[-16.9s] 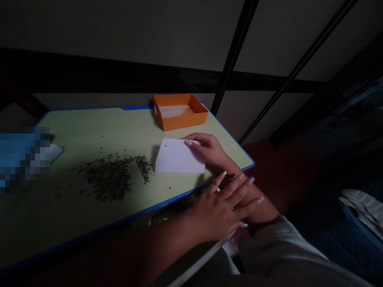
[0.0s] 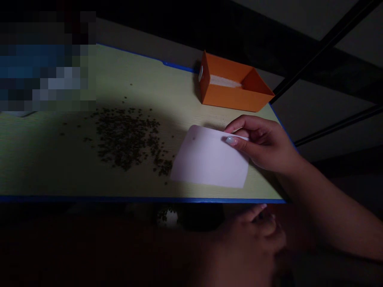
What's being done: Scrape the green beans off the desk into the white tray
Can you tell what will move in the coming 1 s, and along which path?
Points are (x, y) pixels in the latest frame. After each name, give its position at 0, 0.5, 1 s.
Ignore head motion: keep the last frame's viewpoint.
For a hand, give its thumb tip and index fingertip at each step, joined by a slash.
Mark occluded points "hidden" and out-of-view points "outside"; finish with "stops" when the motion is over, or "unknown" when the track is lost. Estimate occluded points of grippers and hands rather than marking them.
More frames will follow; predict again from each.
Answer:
white plastic scraper: (210, 157) (203, 161) (204, 171)
left hand: (281, 272)/(274, 256) (281, 278)/(272, 250) outside/(273, 248)
right hand: (223, 142)/(225, 140) (214, 143)/(213, 140) (212, 152)/(207, 147)

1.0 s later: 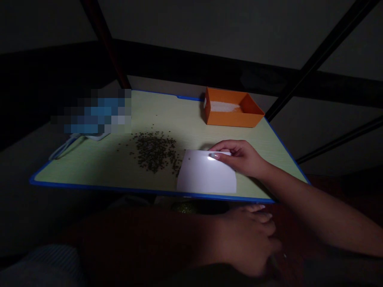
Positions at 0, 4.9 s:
white plastic scraper: (207, 171) (223, 150)
right hand: (211, 158)/(209, 155) (229, 138)/(230, 136)

